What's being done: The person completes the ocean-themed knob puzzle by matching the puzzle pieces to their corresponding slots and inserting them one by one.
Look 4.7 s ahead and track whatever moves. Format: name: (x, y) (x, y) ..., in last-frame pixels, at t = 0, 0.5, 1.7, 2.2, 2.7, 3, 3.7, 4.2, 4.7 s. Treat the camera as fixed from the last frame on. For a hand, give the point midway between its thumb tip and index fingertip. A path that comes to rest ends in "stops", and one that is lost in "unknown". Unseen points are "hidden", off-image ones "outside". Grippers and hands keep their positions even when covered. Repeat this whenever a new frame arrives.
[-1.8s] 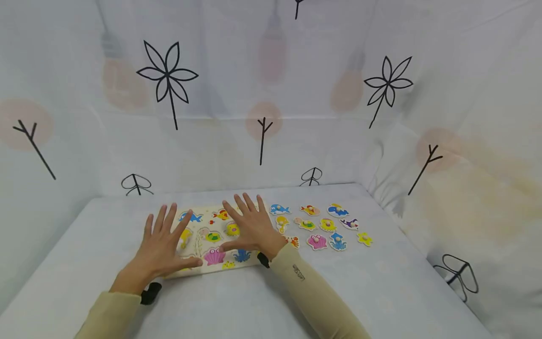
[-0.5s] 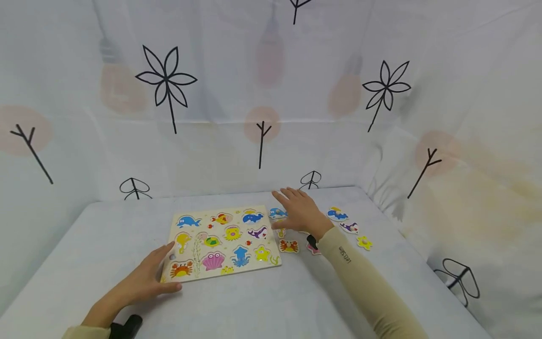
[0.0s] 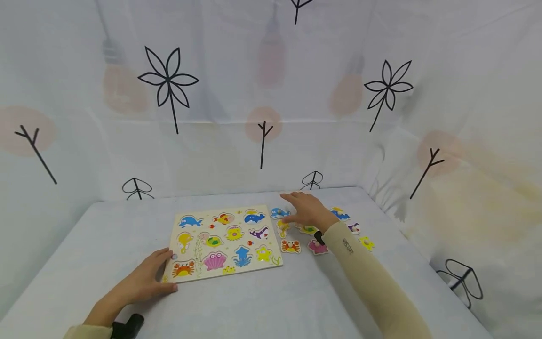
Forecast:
light blue dolphin puzzle piece: (279, 214) (279, 214) (275, 214) (267, 210) (240, 210) (224, 214) (196, 220) (186, 221) (183, 222)
right hand: (288, 209) (284, 213) (284, 215) (276, 211) (249, 212) (233, 215) (206, 219) (197, 222) (192, 221)

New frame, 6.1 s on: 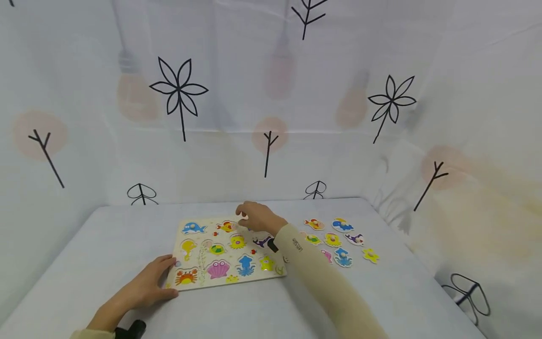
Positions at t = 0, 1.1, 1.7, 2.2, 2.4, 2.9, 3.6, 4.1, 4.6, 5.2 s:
yellow and red fish puzzle piece: (315, 224) (315, 224) (313, 223) (313, 224) (311, 223) (296, 221) (267, 218) (244, 221) (227, 225) (223, 225)
right hand: (244, 221) (320, 220) (321, 224) (321, 225) (319, 224) (304, 222) (274, 219) (251, 223) (236, 224) (231, 227)

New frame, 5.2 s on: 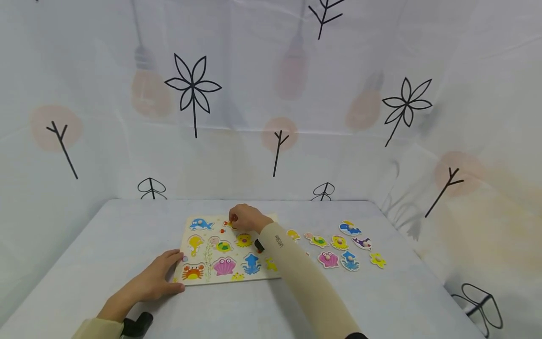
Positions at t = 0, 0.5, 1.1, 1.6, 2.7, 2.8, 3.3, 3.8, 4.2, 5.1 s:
dark blue whale puzzle piece: (350, 229) (350, 229) (350, 229) (350, 229) hidden hidden (349, 226) (348, 226) (341, 225) (303, 222)
right hand: (239, 225) (239, 225) (263, 224) (296, 231) (348, 228) (351, 227) (357, 229) (356, 228) (349, 226) (311, 224)

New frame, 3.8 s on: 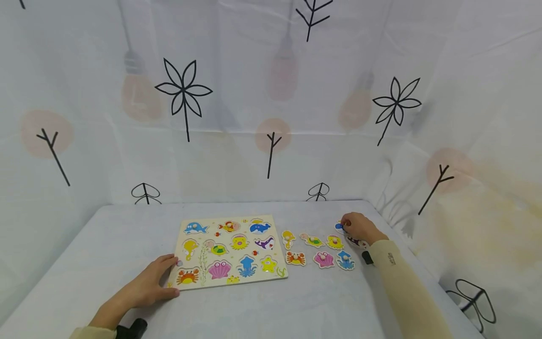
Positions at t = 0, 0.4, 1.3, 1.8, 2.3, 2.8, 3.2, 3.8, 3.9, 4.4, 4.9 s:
dark blue whale puzzle piece: (343, 225) (335, 225) (298, 223) (279, 221) (263, 223) (256, 226) stops
right hand: (351, 228) (344, 225) (306, 224) (287, 222) (271, 222) (264, 226) (263, 226) (264, 226) (266, 225) (280, 229) (290, 238)

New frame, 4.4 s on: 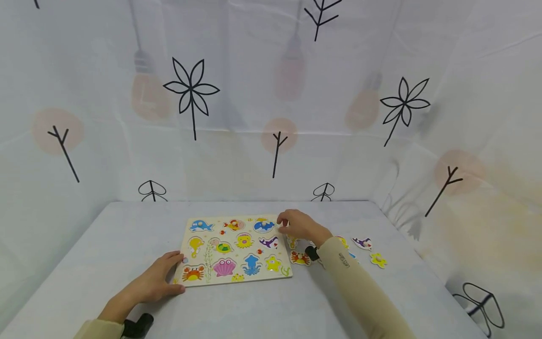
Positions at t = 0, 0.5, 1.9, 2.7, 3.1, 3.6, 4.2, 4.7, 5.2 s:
yellow seahorse puzzle piece: (293, 242) (293, 242) (292, 239) (285, 237) (270, 236) (244, 237) (212, 243) (194, 248) (192, 248)
right hand: (285, 229) (295, 238) (296, 241) (291, 237) (275, 236) (248, 238) (217, 243) (200, 248) (196, 248)

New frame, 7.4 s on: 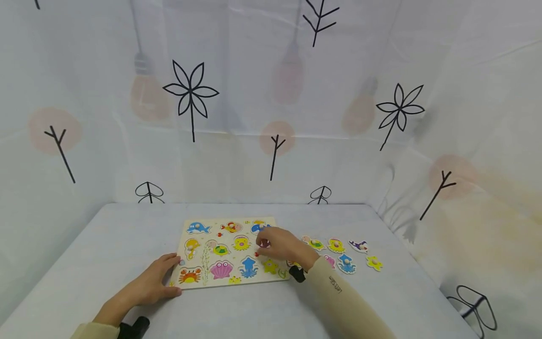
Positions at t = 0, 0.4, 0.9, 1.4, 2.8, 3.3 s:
green and yellow turtle puzzle piece: (315, 244) (315, 244) (315, 244) (312, 242) (291, 240) (265, 240)
right hand: (264, 250) (293, 248) (316, 246) (319, 245) (296, 242) (270, 241)

